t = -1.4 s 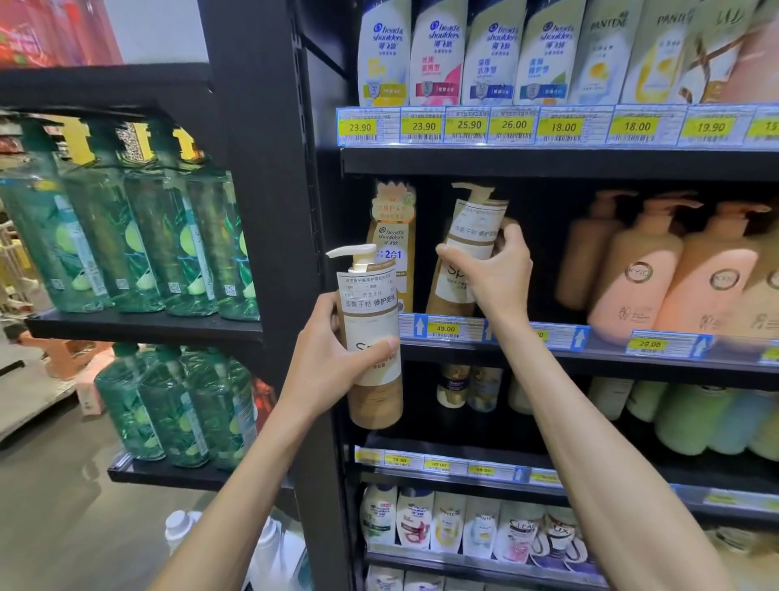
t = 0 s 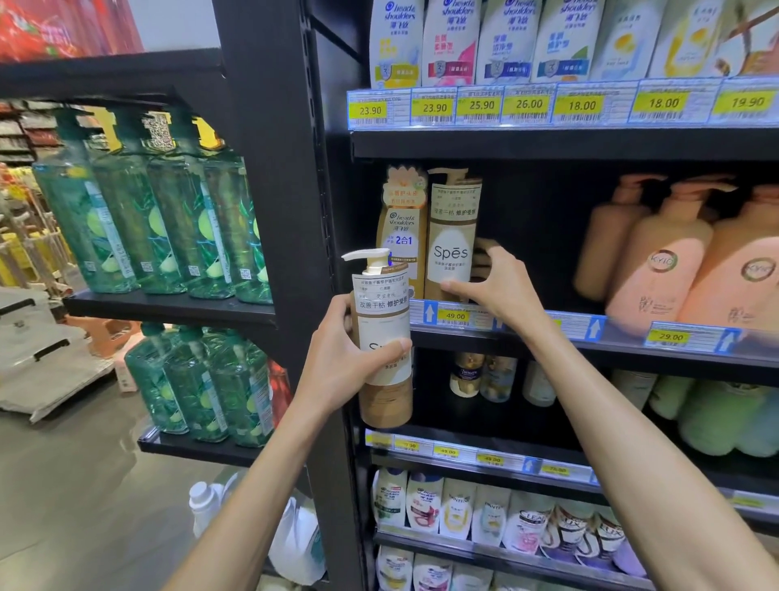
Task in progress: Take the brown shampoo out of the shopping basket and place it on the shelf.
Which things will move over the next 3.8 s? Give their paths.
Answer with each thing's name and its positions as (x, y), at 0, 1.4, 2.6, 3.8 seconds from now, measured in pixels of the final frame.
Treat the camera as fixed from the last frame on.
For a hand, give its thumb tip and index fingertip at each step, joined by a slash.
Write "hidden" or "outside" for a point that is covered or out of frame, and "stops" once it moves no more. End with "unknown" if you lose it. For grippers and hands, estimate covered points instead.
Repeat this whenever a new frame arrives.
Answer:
brown Spes shampoo pump bottle: (383, 345) (466, 375) (597, 250) (511, 247)
left hand: (408, 344)/(374, 297) (492, 382)/(462, 323) (461, 338)/(447, 299) (461, 337)/(445, 298)
right hand: (440, 285)/(473, 244) (473, 333)/(473, 305) (621, 232)/(635, 230) (494, 288)/(542, 246)

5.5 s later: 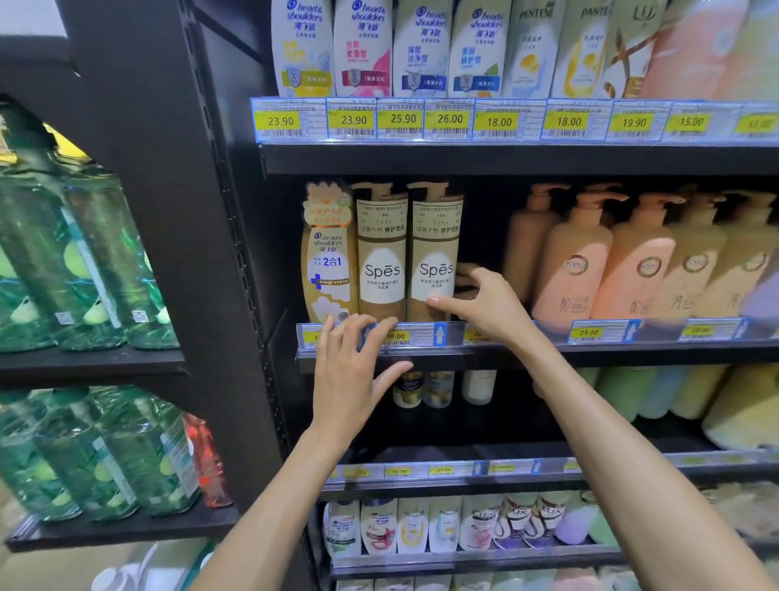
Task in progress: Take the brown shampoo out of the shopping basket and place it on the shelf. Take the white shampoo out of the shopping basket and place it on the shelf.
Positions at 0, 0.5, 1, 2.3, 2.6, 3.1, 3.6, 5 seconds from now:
left hand: (403, 358)/(383, 317) (403, 359)/(386, 319) (415, 360)/(393, 319) outside outside outside outside outside
right hand: (427, 299)/(450, 273) (443, 309)/(453, 286) (517, 359)/(510, 314) outside outside outside outside outside

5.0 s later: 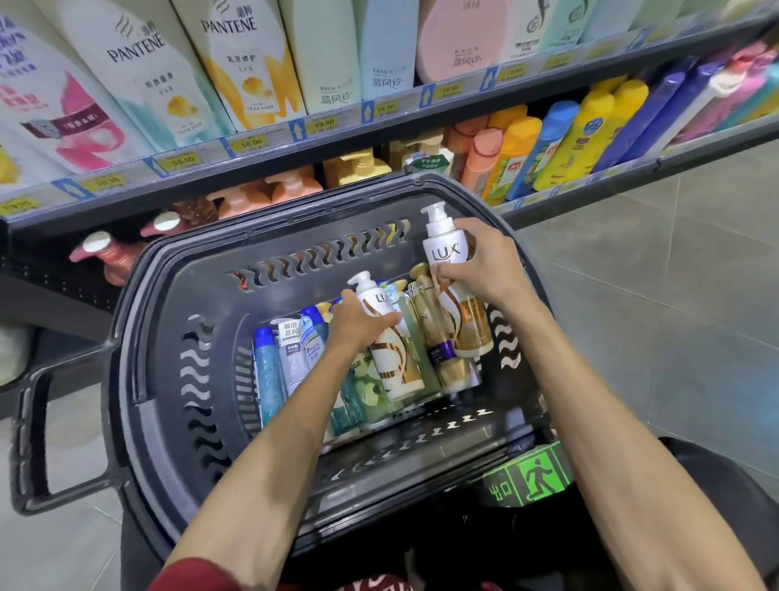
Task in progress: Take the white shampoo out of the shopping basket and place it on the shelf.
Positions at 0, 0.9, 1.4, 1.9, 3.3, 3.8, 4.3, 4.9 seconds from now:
left hand: (399, 315)/(360, 303) (99, 20)/outside unknown
right hand: (431, 270)/(446, 230) outside unknown

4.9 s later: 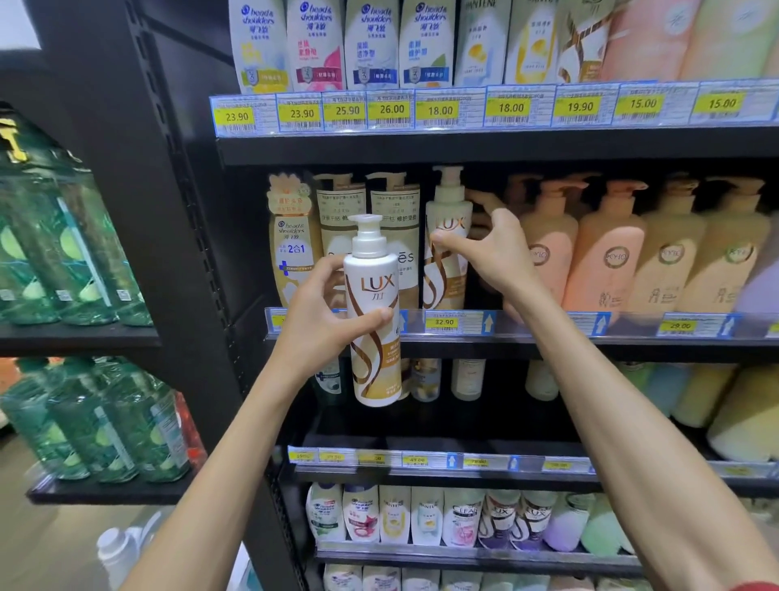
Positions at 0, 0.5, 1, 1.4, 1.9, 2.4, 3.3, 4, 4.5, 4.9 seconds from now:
white LUX shampoo pump bottle: (374, 324) (376, 328) (378, 327) (391, 335) (441, 345) (471, 338) (523, 235) (497, 256) (487, 252) (485, 251)
left hand: (389, 312)/(361, 264) (390, 316)/(363, 268) (393, 314)/(363, 264) (407, 321)/(381, 268) (467, 335)/(439, 273) (493, 326)/(470, 281) (436, 343)/(419, 308) stops
right hand: (435, 230)/(469, 219) (434, 257)/(468, 237) (431, 256)/(461, 230) (448, 239)/(480, 200) (453, 297)/(448, 276) (488, 294)/(485, 265) (540, 208)/(561, 167) (501, 230)/(522, 201) (481, 214)/(531, 223) (487, 216)/(532, 221)

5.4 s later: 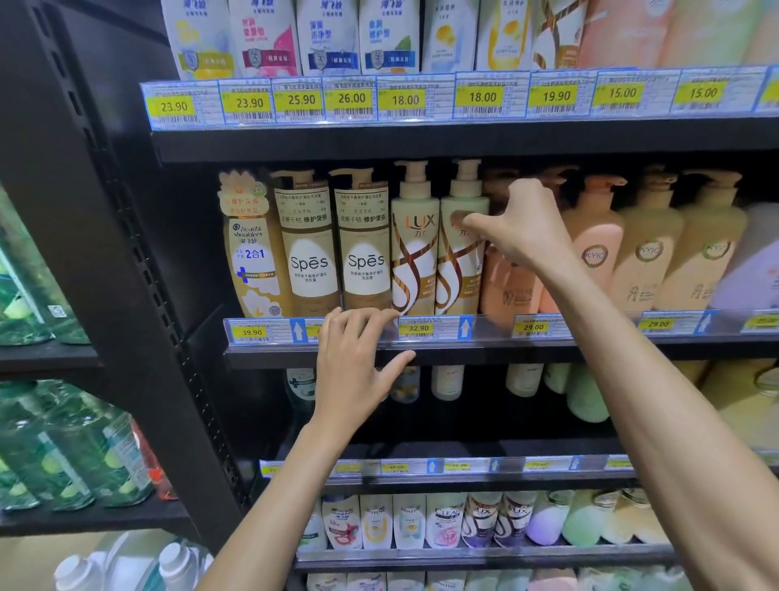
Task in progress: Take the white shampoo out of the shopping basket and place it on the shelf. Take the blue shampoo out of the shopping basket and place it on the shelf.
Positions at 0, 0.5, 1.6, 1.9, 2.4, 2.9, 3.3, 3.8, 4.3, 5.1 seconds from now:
left hand: (409, 348)/(391, 313) (398, 355)/(388, 317) (407, 352)/(402, 299) (439, 407)/(428, 339) (452, 493)/(434, 436) outside/(415, 532) outside outside outside outside
right hand: (460, 213)/(505, 219) (464, 218)/(494, 222) (523, 333)/(525, 276) (547, 402)/(543, 335) (554, 504)/(548, 441) outside/(522, 545) outside outside outside outside

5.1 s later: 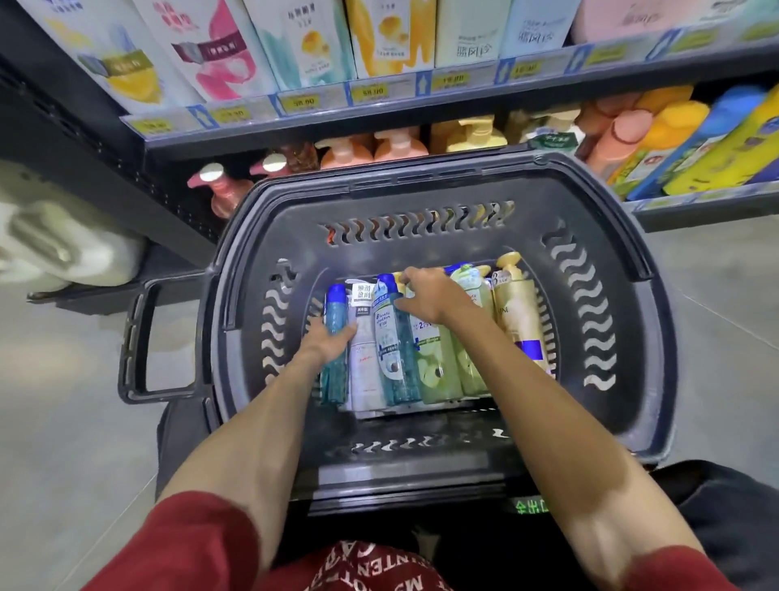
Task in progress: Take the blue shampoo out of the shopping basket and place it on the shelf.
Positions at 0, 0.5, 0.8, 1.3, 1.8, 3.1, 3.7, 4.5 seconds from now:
blue shampoo pump bottle: (335, 347) (328, 347) (324, 352) (323, 359) (228, 311) hidden hidden hidden
blue shampoo pump bottle: (394, 344) (386, 342) (381, 345) (379, 340) (390, 296) hidden hidden hidden
left hand: (357, 324)/(328, 323) (355, 330)/(328, 326) (357, 332)/(334, 325) (357, 356)/(331, 336) (351, 329)/(343, 305) unknown
right hand: (399, 298)/(407, 283) (375, 313)/(399, 285) (369, 323)/(397, 287) (380, 309)/(397, 273) (414, 287)/(437, 234) unknown

